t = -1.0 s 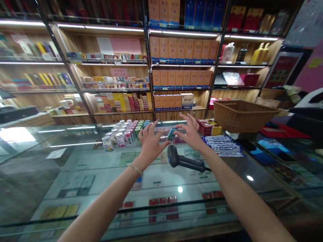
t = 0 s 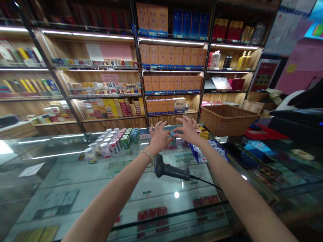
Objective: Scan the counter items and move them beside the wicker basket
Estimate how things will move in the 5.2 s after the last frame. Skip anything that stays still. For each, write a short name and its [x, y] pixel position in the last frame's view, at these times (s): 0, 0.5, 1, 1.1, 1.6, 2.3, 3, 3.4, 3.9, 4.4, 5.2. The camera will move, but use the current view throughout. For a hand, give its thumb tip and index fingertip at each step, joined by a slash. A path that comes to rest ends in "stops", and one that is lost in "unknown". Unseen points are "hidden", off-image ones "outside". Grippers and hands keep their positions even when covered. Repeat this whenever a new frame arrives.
small teal mint tin: [173, 134] [180, 132] stops
left hand: [171, 138]/[170, 137] [179, 135]/[178, 134] [180, 135]/[179, 134] [180, 135]/[179, 134] [180, 132]/[180, 131] [180, 130]/[179, 128] [181, 132]/[178, 118] [179, 130]/[177, 116] [166, 129]/[165, 115] [145, 142]/[146, 129] [131, 151]/[130, 143]
right hand: [173, 133]/[174, 133] [181, 132]/[181, 130] [183, 132]/[181, 130] [183, 132]/[181, 130] [183, 132]/[182, 129] [184, 130]/[185, 126] [183, 131]/[183, 122] [181, 130]/[181, 120] [174, 130]/[174, 119] [164, 138]/[165, 126] [161, 148]/[161, 138]

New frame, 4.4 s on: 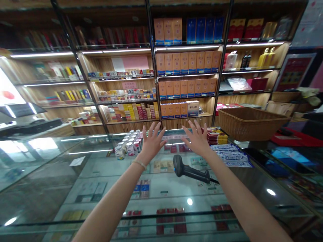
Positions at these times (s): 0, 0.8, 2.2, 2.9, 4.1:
small teal mint tin: [154, 136] [154, 136] [154, 136] [154, 137] [168, 143]
left hand: [165, 141]/[166, 130] [153, 149]/[152, 142] [149, 150]/[146, 140] [149, 151]/[146, 141] [160, 151]/[158, 143]
right hand: [182, 138]/[183, 127] [180, 148]/[180, 138] [159, 141]/[156, 133] [154, 140]/[154, 138] [172, 140]/[172, 138]

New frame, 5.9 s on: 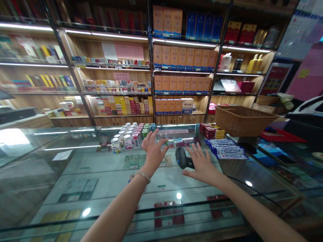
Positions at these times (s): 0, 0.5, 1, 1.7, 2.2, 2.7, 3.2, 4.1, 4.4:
black handheld barcode scanner: [189, 162] [190, 162] [189, 167] [188, 162] [186, 166] [188, 169] stops
left hand: [167, 146]/[167, 142] [166, 146]/[167, 142] [166, 145]/[166, 142] [165, 145]/[166, 141] [165, 145]/[166, 141] [167, 144]/[167, 140] [166, 145]/[166, 141] [173, 144]/[172, 140] [175, 143]/[174, 141]
right hand: [182, 170]/[186, 148] [190, 168]/[189, 160] [188, 173]/[189, 168] [189, 168]/[188, 162] [184, 175]/[184, 162] [181, 143]/[180, 136] [180, 141]/[179, 138] [181, 141]/[181, 138] [180, 141]/[182, 139]

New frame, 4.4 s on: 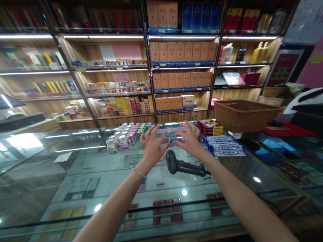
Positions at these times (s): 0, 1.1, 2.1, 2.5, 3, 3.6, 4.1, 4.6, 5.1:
small teal mint tin: [173, 138] [197, 122] [197, 125] stops
left hand: [169, 143]/[168, 141] [195, 124]/[194, 123] [195, 129]/[195, 129] [194, 128]/[194, 122] [194, 128]/[196, 124] [193, 125]/[194, 122] [193, 125]/[193, 121] [192, 126]/[193, 117] [193, 128]/[190, 115]
right hand: [174, 140]/[175, 138] [197, 121]/[198, 120] [198, 126]/[198, 125] [199, 128]/[198, 121] [201, 127]/[199, 124] [199, 126]/[198, 122] [198, 126]/[198, 122] [199, 125]/[198, 121] [197, 127]/[197, 117]

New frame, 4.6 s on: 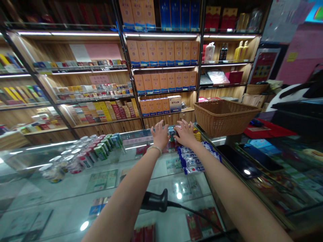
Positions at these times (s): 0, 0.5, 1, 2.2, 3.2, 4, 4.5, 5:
left hand: [168, 136]/[168, 126] [168, 138]/[164, 123] [157, 133]/[152, 119] [105, 161]/[104, 144] [102, 172]/[100, 157] [95, 169]/[92, 156] [100, 169]/[96, 156] [101, 170]/[95, 156]
right hand: [175, 135]/[174, 129] [172, 137]/[172, 125] [164, 132]/[163, 120] [129, 160]/[132, 146] [131, 168]/[132, 156] [134, 164]/[131, 152] [116, 150]/[116, 139] [115, 149]/[114, 140]

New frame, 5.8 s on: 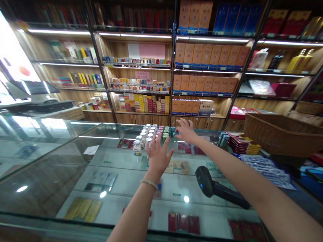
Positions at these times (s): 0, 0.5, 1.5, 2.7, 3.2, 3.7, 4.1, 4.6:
small teal mint tin: [176, 135] [186, 145] [202, 146] [203, 151] [204, 152] [196, 147] [192, 147] [192, 146]
black handheld barcode scanner: [217, 188] [217, 188] [217, 188] [217, 188] [217, 188] [214, 175] [224, 164] [219, 177]
left hand: [172, 149]/[168, 138] [178, 151]/[176, 140] [196, 152]/[196, 144] [195, 154]/[193, 149] [195, 155]/[194, 150] [188, 151]/[187, 147] [184, 149]/[183, 145] [185, 149]/[183, 146]
right hand: [176, 136]/[176, 133] [187, 144]/[188, 141] [210, 147]/[209, 143] [211, 158]/[209, 147] [210, 194]/[211, 175] [214, 180]/[208, 170] [220, 173]/[213, 163] [217, 187]/[211, 171]

